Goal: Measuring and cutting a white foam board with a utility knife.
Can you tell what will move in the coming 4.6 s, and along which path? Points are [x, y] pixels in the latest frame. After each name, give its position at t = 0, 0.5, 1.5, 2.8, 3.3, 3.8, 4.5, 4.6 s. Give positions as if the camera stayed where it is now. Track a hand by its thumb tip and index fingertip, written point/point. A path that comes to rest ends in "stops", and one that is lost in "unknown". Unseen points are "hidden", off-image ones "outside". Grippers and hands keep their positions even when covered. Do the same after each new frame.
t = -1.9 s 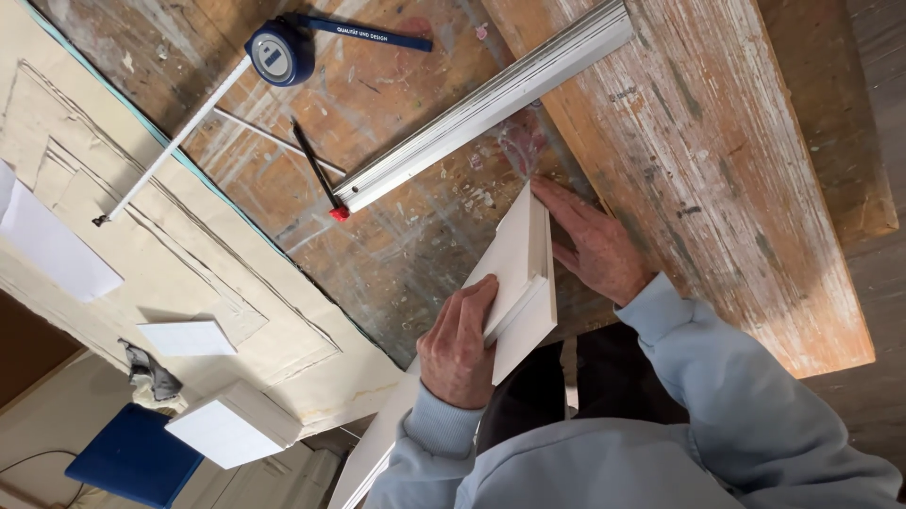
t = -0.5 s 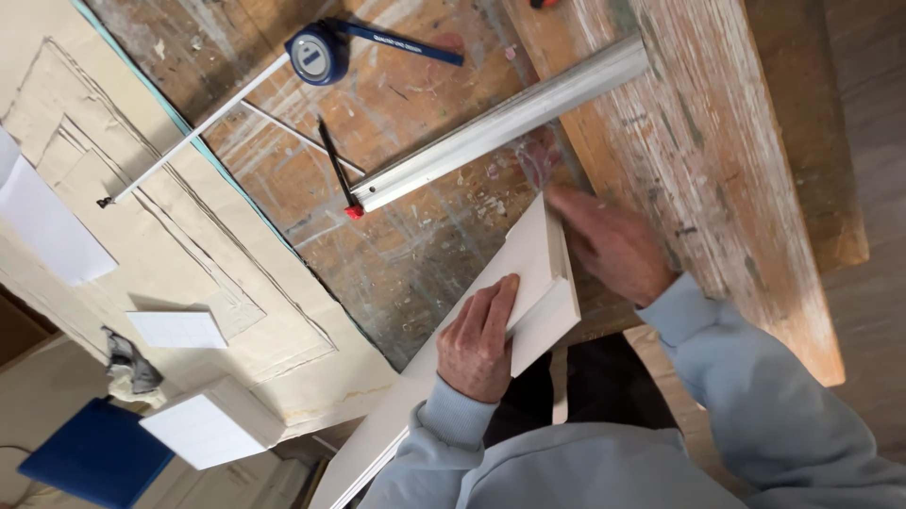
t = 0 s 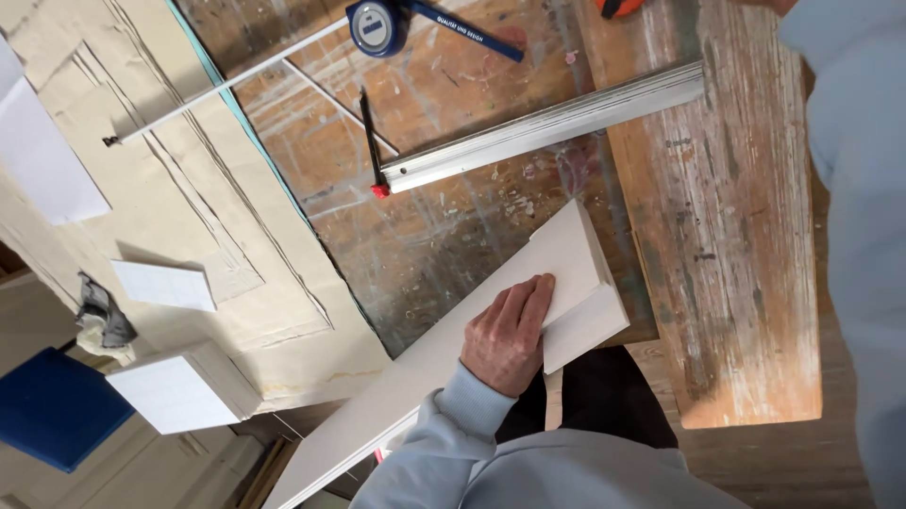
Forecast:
long white gridded foam board: [418, 375] [405, 383] [439, 383] [437, 364] [425, 340] [460, 357] [438, 387] [431, 386]
orange spring clamp: [620, 7] [782, 51] [711, 255] [616, 196] [608, 174] [634, 196] [616, 191] [608, 193]
orange spring clamp: hidden hidden hidden hidden hidden [844, 15] [644, 218] [621, 224]
left hand: [530, 322]/[548, 275] [529, 323]/[546, 280] [524, 318]/[549, 274] [537, 322]/[555, 277] [542, 301]/[556, 255] [545, 312]/[569, 267] [536, 314]/[561, 268] [536, 319]/[558, 271]

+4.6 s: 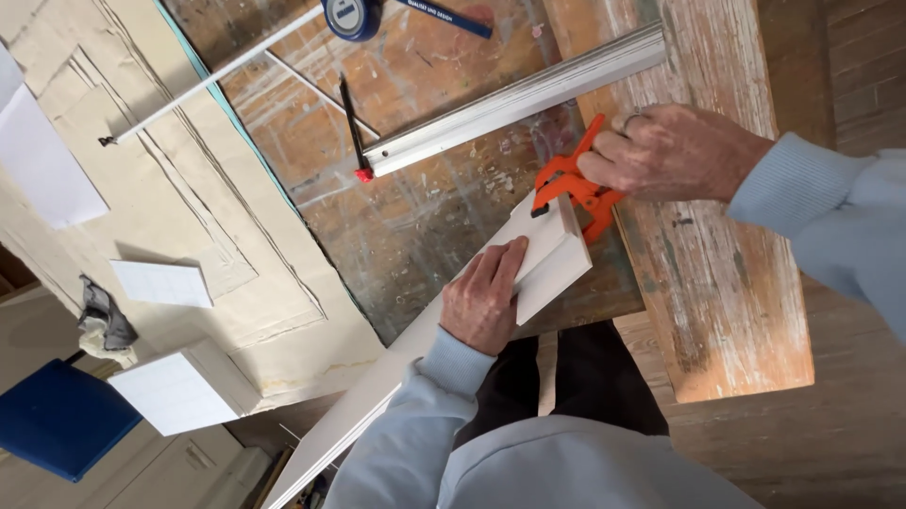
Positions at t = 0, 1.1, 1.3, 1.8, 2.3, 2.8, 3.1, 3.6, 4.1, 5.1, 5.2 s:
long white gridded foam board: [403, 353] [379, 391] [422, 345] [427, 367] [468, 434] [559, 382] [552, 339] [533, 277] [568, 240] [565, 240] [574, 237]
orange spring clamp: [566, 163] [537, 186] [579, 167] [606, 172] [704, 185] outside outside outside outside outside outside
orange spring clamp: [583, 195] [552, 218] [603, 189] [637, 178] [747, 190] outside outside outside outside outside outside
left hand: [506, 290]/[522, 238] [513, 304]/[487, 260] [448, 370]/[431, 327] [434, 390]/[427, 361] [477, 441]/[464, 417] [562, 404]/[519, 351] [616, 323]/[570, 268] [612, 259]/[595, 205] [584, 191]/[562, 166] [586, 194]/[566, 172] [590, 192]/[569, 170]
right hand: [612, 147]/[611, 143] [575, 256]/[534, 233] [638, 259]/[605, 179] [824, 301]/[825, 319] [778, 289]/[800, 293] [745, 279]/[752, 292] [818, 311]/[805, 290] [813, 274]/[804, 267] [824, 249]/[824, 233] [834, 239]/[831, 223] [834, 241]/[833, 226]

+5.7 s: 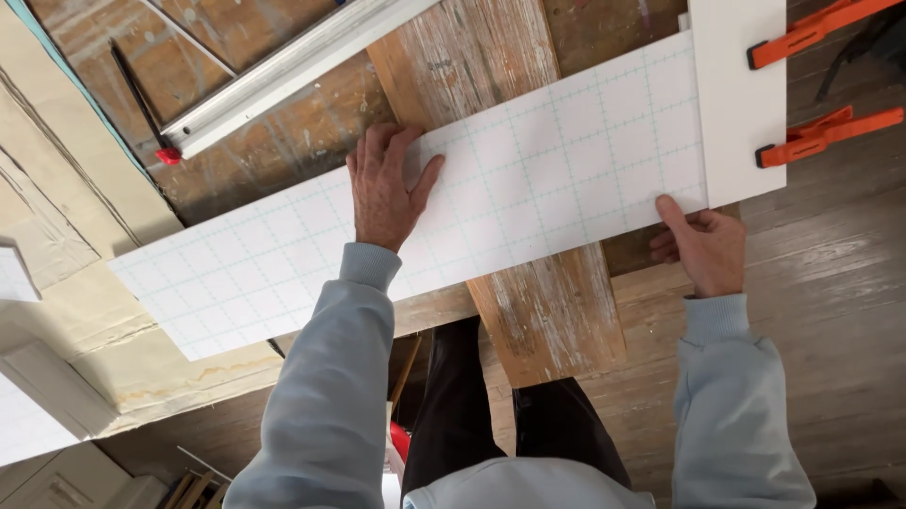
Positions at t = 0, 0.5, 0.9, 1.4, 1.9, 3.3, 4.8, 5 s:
long white gridded foam board: [439, 212] [433, 210] [435, 214] [439, 209] [433, 208] [403, 231] [451, 191] [456, 197]
orange spring clamp: [817, 137] [809, 141] [809, 144] [779, 155] [753, 167] hidden [816, 91] [822, 110]
orange spring clamp: [810, 33] [801, 37] [799, 42] [765, 57] hidden hidden [819, 4] [818, 21]
left hand: [443, 161]/[418, 134] [441, 159]/[416, 129] [453, 159]/[433, 128] [450, 159]/[430, 129] [453, 159]/[432, 126] [475, 166]/[461, 119] [470, 147]/[452, 110] [473, 148]/[457, 112]
right hand: [661, 200]/[661, 223] [654, 207]/[654, 235] [661, 206]/[657, 232] [657, 208]/[651, 226] [656, 212]/[649, 229] [525, 272]/[557, 222] [782, 183]/[783, 158] [757, 191]/[769, 165]

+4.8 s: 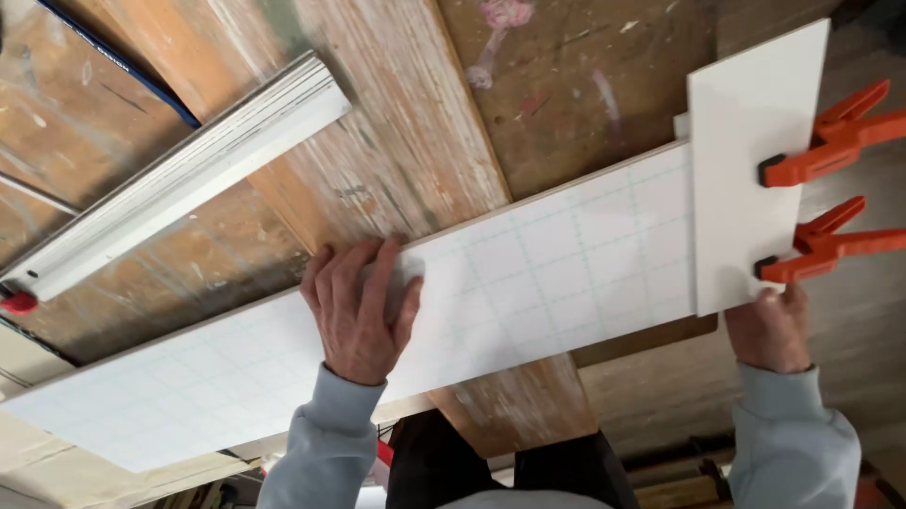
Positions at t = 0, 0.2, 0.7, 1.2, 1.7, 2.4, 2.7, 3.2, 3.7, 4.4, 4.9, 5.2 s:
long white gridded foam board: [403, 318] [404, 319] [404, 318] [399, 324] [405, 323] [388, 330] [382, 336] [384, 346] [375, 376] [399, 291] stops
orange spring clamp: [821, 247] [815, 255] [820, 262] [805, 273] [796, 277] hidden hidden hidden hidden hidden hidden [762, 250]
orange spring clamp: [835, 141] [830, 149] [816, 173] [774, 185] [761, 193] hidden hidden hidden hidden hidden hidden hidden
aluminium straightedge ruler: [184, 177] [184, 177] [184, 177] [184, 177] [184, 177] [184, 177] [184, 177] [184, 177] [184, 177] [184, 177] [201, 221] [351, 296]
left hand: [420, 283]/[394, 249] [424, 280]/[401, 245] [427, 277]/[406, 242] [427, 276]/[407, 240] [432, 274]/[412, 238] [438, 290]/[412, 248] [438, 294]/[409, 249] [430, 298]/[438, 256] [425, 299]/[429, 264] [263, 235]/[226, 191] [186, 248]/[157, 201] [379, 354]/[406, 338]
right hand: [768, 296]/[770, 254] [740, 290]/[754, 255] [753, 293]/[755, 257] [747, 296]/[761, 254] [746, 300]/[750, 262] [521, 336]/[544, 281] [464, 301]/[490, 237] [475, 296]/[503, 241] [479, 304]/[496, 250] [472, 289]/[490, 236] [451, 290]/[462, 231] [524, 414]/[516, 367]

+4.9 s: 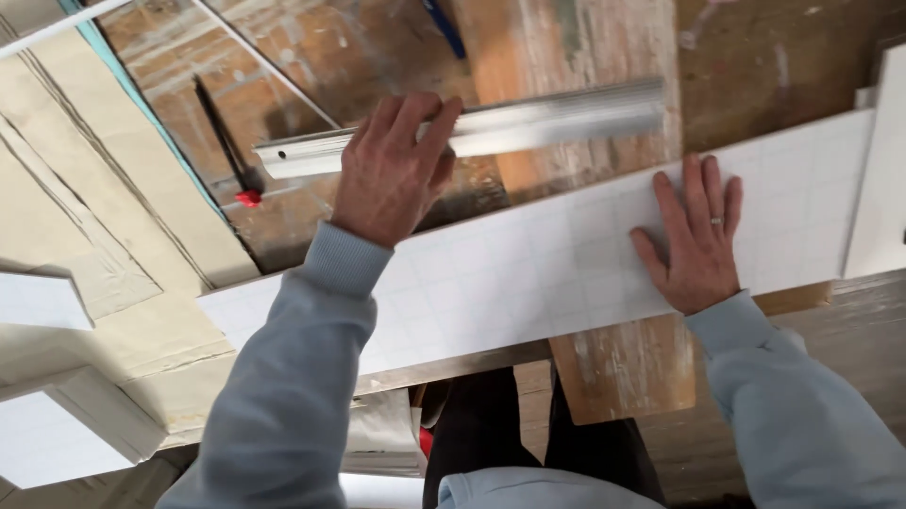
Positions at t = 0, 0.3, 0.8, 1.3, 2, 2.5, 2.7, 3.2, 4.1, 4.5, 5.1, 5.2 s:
aluminium straightedge ruler: [464, 133] [543, 229] [609, 253] [631, 259] [632, 257] [627, 256] [630, 259] [635, 274] [637, 239] [649, 243] [633, 245] [620, 250]
yellow and black utility knife: hidden hidden hidden hidden hidden hidden hidden hidden hidden hidden outside [898, 140]
left hand: [445, 156]/[454, 104] [581, 276]/[614, 261] [620, 321]/[662, 317] [656, 297]/[647, 234] [654, 295]/[647, 231] [656, 293]/[641, 226] [656, 293]/[641, 226] [663, 322]/[639, 225] [653, 320]/[646, 222] [663, 320]/[648, 217] [650, 326]/[641, 227] [645, 330]/[633, 229]
right hand: [635, 234]/[662, 178] [693, 357]/[683, 315] [647, 403]/[659, 364] [642, 377]/[657, 337] [652, 369]/[667, 341] [648, 368]/[658, 340] [648, 370]/[661, 343] [654, 377]/[668, 351] [686, 289]/[691, 277] unknown

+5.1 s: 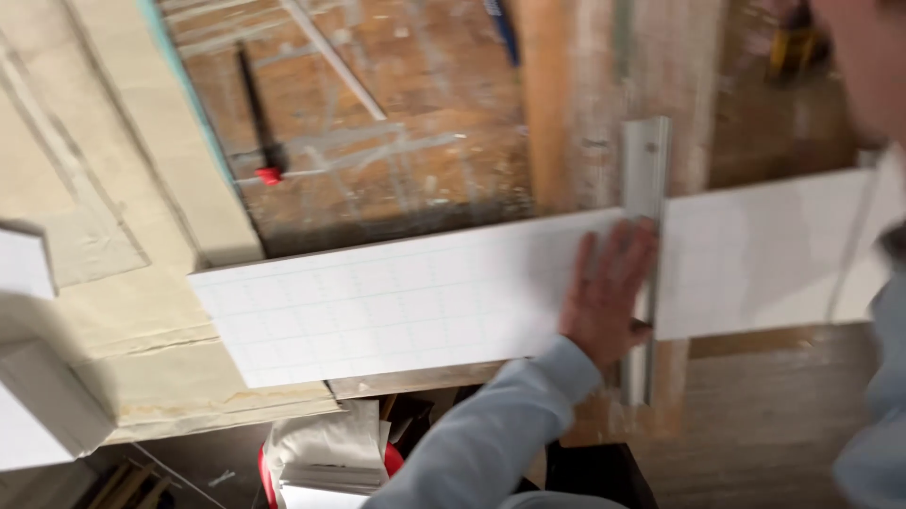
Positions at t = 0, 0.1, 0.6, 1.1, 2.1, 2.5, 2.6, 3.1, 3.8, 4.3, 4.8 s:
aluminium straightedge ruler: [643, 262] [632, 265] [646, 272] [640, 304] [639, 307] [637, 304] [646, 308] stops
yellow and black utility knife: [796, 42] [886, 172] [696, 400] [696, 416] [683, 416] [684, 418] [690, 421] [682, 420] [677, 416] stops
left hand: [655, 340]/[654, 242] [651, 343]/[647, 243] [658, 347]/[655, 243] [655, 352]/[652, 247] [648, 354]/[653, 251] stops
right hand: [847, 130]/[870, 118] [834, 195]/[858, 186] [658, 405]/[676, 390] [652, 415]/[673, 407] [648, 414]/[661, 384] [648, 417]/[660, 386] [652, 422]/[668, 390] [668, 426]/[687, 389] [668, 425]/[678, 389] stops

